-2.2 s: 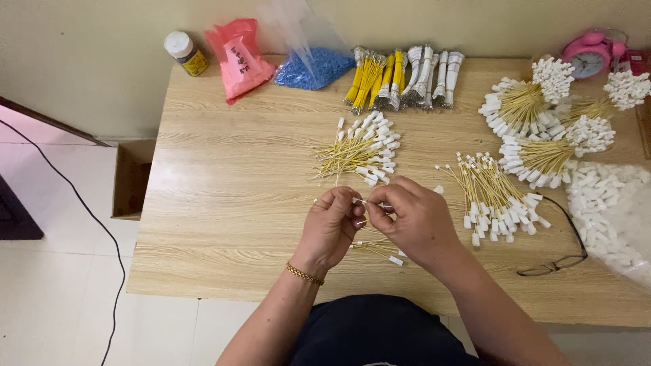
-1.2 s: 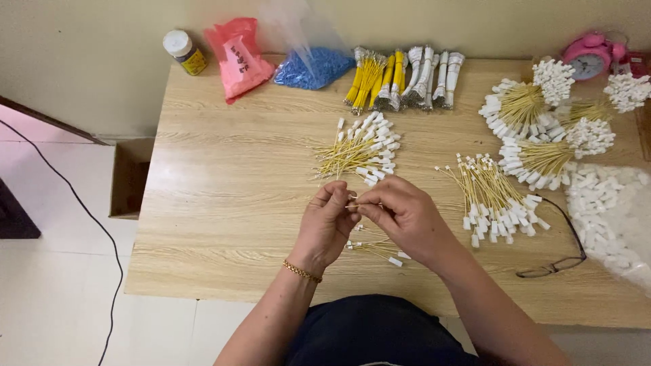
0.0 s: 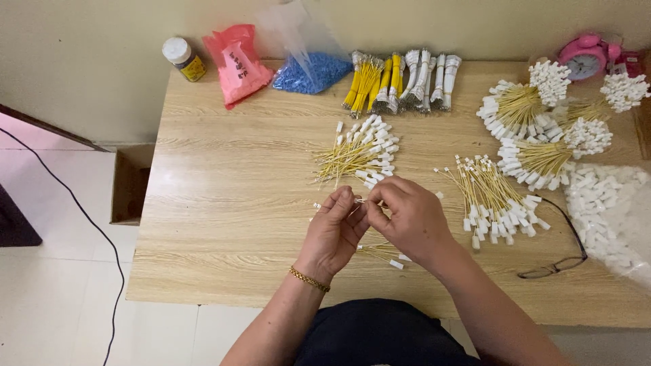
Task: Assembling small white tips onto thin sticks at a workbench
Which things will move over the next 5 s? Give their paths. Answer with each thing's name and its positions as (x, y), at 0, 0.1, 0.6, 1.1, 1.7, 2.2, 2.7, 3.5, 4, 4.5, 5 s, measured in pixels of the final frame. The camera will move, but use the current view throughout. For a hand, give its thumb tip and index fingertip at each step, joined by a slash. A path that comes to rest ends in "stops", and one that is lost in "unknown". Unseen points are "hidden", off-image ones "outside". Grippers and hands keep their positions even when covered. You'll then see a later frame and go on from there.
yellow wire stick with white connector: (380, 204) (380, 203) (382, 202) (386, 205) (371, 211) (381, 230) (381, 230) (381, 230) (381, 230) (381, 230) hidden
yellow wire stick with white connector: hidden hidden hidden hidden hidden (367, 168) (368, 164) (399, 188) (376, 205) (378, 205) (377, 214)
small white tip: (356, 200) (356, 199) (361, 198) (363, 201) (360, 220) (358, 233) (358, 233) (358, 233) hidden hidden hidden
left hand: (346, 192)/(349, 190) (346, 192)/(349, 190) (351, 192)/(352, 189) (354, 194)/(355, 191) (358, 204)/(357, 202) (353, 180)/(350, 162) (349, 173)/(347, 161) (370, 192)/(370, 189) (363, 208)/(362, 207) (324, 232)/(322, 225) (335, 219)/(334, 215)
right hand: (368, 199)/(374, 205) (368, 199)/(373, 206) (373, 196)/(378, 203) (377, 199)/(384, 205) (367, 213)/(376, 215) (387, 179)/(390, 171) (384, 173)/(386, 165) (427, 187)/(425, 188) (371, 205)/(371, 210) (375, 203)/(375, 206) (366, 216)/(365, 213)

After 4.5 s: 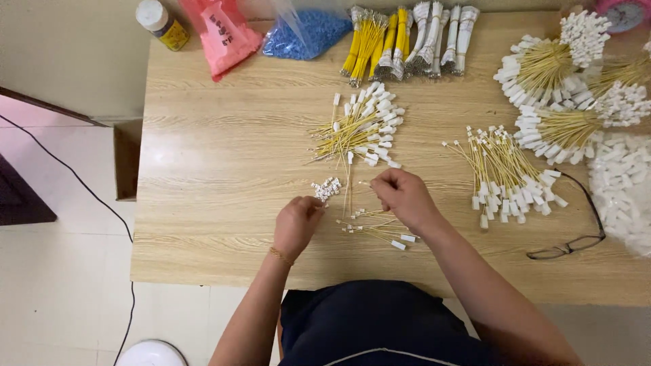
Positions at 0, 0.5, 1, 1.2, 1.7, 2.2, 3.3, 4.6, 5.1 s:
yellow wire stick with white connector: (378, 186) (377, 196) (382, 200) (381, 195) (385, 199) (383, 199) (375, 191) (387, 187) (389, 188)
small white tip: hidden (325, 199) (360, 197) (359, 195) (358, 191) (360, 193) (354, 187) (363, 184) (364, 186)
left hand: (323, 213)/(321, 206) (334, 199)/(333, 195) (358, 199)/(358, 196) (358, 198)/(358, 193) (351, 194)/(357, 183) (354, 195)/(358, 188) (348, 188)/(353, 182) (355, 187)/(359, 180) (357, 188)/(361, 181)
right hand: (375, 184)/(375, 186) (366, 198)/(364, 195) (367, 206)/(368, 201) (372, 196)/(372, 192) (371, 201)/(376, 205) (371, 199)/(375, 205) (379, 190)/(367, 189) (374, 185)/(379, 188) (373, 184)/(383, 190)

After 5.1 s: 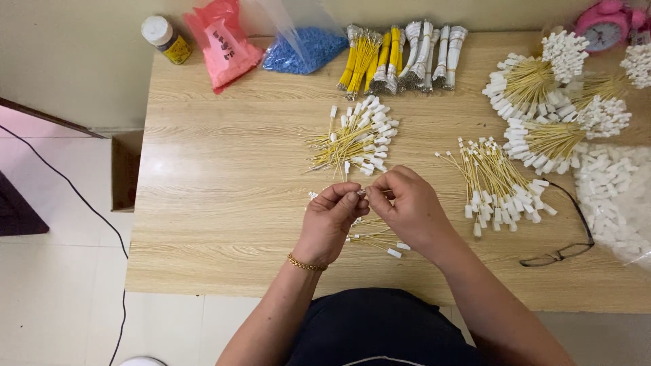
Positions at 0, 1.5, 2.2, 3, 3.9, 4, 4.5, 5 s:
yellow wire stick with white connector: (384, 193) (376, 197) (394, 202) (388, 213) hidden hidden hidden hidden
yellow wire stick with white connector: hidden hidden (341, 167) (380, 183) (377, 184) (382, 189) (381, 192) (378, 200)
small white tip: (361, 192) hidden hidden (356, 220) hidden hidden hidden hidden
small white tip: hidden hidden hidden hidden hidden hidden (329, 195) (351, 188)
left hand: (354, 194)/(357, 187) (355, 196)/(358, 189) (351, 182)/(342, 183) (346, 205)/(346, 206) (328, 206)/(329, 200) (333, 206)/(332, 204) (342, 192)/(340, 190) (341, 184)/(351, 181)
right hand: (370, 190)/(379, 195) (363, 192)/(368, 198) (368, 218)/(370, 215) (411, 165)/(423, 154) (365, 189)/(365, 188) (363, 192)/(364, 190) (367, 194)/(368, 189) (363, 196)/(367, 199)

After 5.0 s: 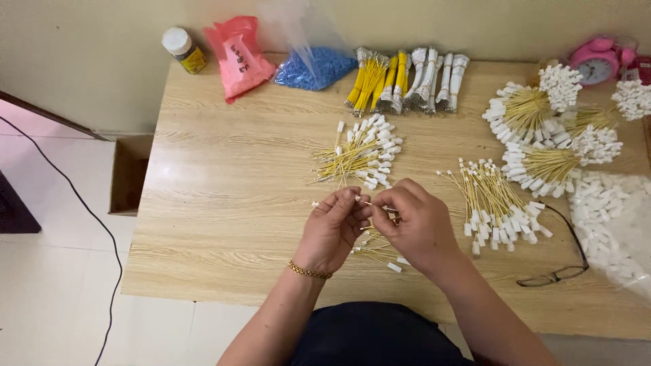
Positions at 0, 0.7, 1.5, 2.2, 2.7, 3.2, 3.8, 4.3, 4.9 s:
yellow wire stick with white connector: hidden hidden hidden hidden hidden (344, 138) (387, 123) (402, 161) (372, 198)
small white tip: (358, 198) (358, 200) (359, 197) (361, 198) (359, 202) (360, 217) (360, 217) (360, 217) hidden
left hand: (349, 194)/(359, 191) (346, 198)/(354, 196) (349, 194)/(353, 188) (352, 195)/(352, 191) (353, 199)/(353, 196) (345, 139)/(335, 139) (385, 124)/(388, 121) (355, 170)/(354, 171) (353, 203)/(350, 206)
right hand: (372, 205)/(376, 207) (372, 199)/(368, 207) (372, 197)/(375, 200) (377, 193)/(379, 200) (367, 197)/(372, 199) (369, 220)/(376, 217) (408, 136)/(421, 106) (441, 147)/(442, 143) (365, 196)/(364, 197)

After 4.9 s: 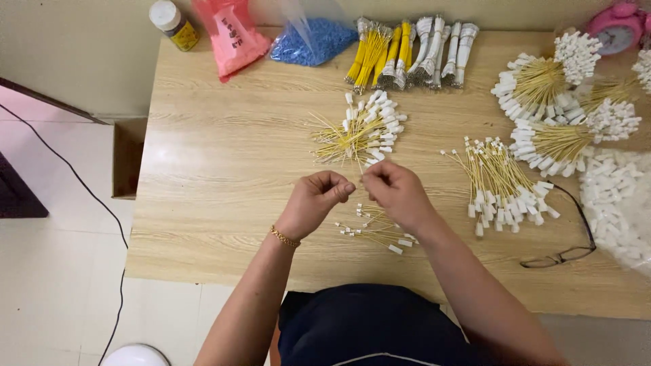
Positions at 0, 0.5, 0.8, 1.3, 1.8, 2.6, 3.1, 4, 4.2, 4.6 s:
yellow wire stick with white connector: (372, 180) (392, 178) (390, 176) (390, 185) (387, 184) (381, 182) (385, 183) (383, 184) (381, 187) (397, 188)
small white tip: hidden hidden hidden (353, 172) (359, 175) (357, 173) (357, 174) (361, 178) (363, 182) (368, 194)
left hand: (353, 186)/(349, 189) (339, 187)/(336, 187) (343, 174)/(344, 168) (348, 173)/(356, 164) (352, 176)/(358, 168) (350, 175)/(356, 167) (351, 176)/(356, 168) (355, 180)/(361, 172) (359, 184)/(363, 177) (349, 180)/(351, 173)
right hand: (364, 178)/(364, 179) (380, 181)/(381, 180) (375, 177)/(376, 175) (372, 182)/(375, 182) (374, 179)/(377, 185) (369, 183)/(363, 179) (373, 180)/(377, 179) (371, 176)/(374, 180) (369, 182)/(375, 184) (375, 197)/(380, 195)

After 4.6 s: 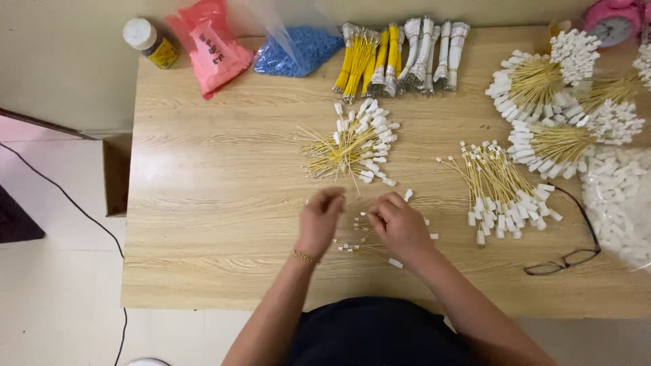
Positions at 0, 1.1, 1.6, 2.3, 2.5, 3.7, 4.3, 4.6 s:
yellow wire stick with white connector: hidden (330, 132) (330, 125) (364, 200) (357, 220) (376, 247) (379, 239) (378, 251)
left hand: (343, 200)/(344, 192) (325, 123)/(320, 120) (334, 120)/(331, 128) (373, 205)/(367, 188) (372, 231)/(372, 198) (361, 264)/(360, 264) (302, 227)/(297, 224) (323, 222)/(323, 202)
right hand: (370, 217)/(375, 214) (374, 226)/(377, 225) (376, 227)/(382, 229) (383, 197)/(382, 181) (394, 214)/(386, 198) (375, 250)/(373, 252) (366, 240)/(365, 237) (359, 249)/(359, 250)

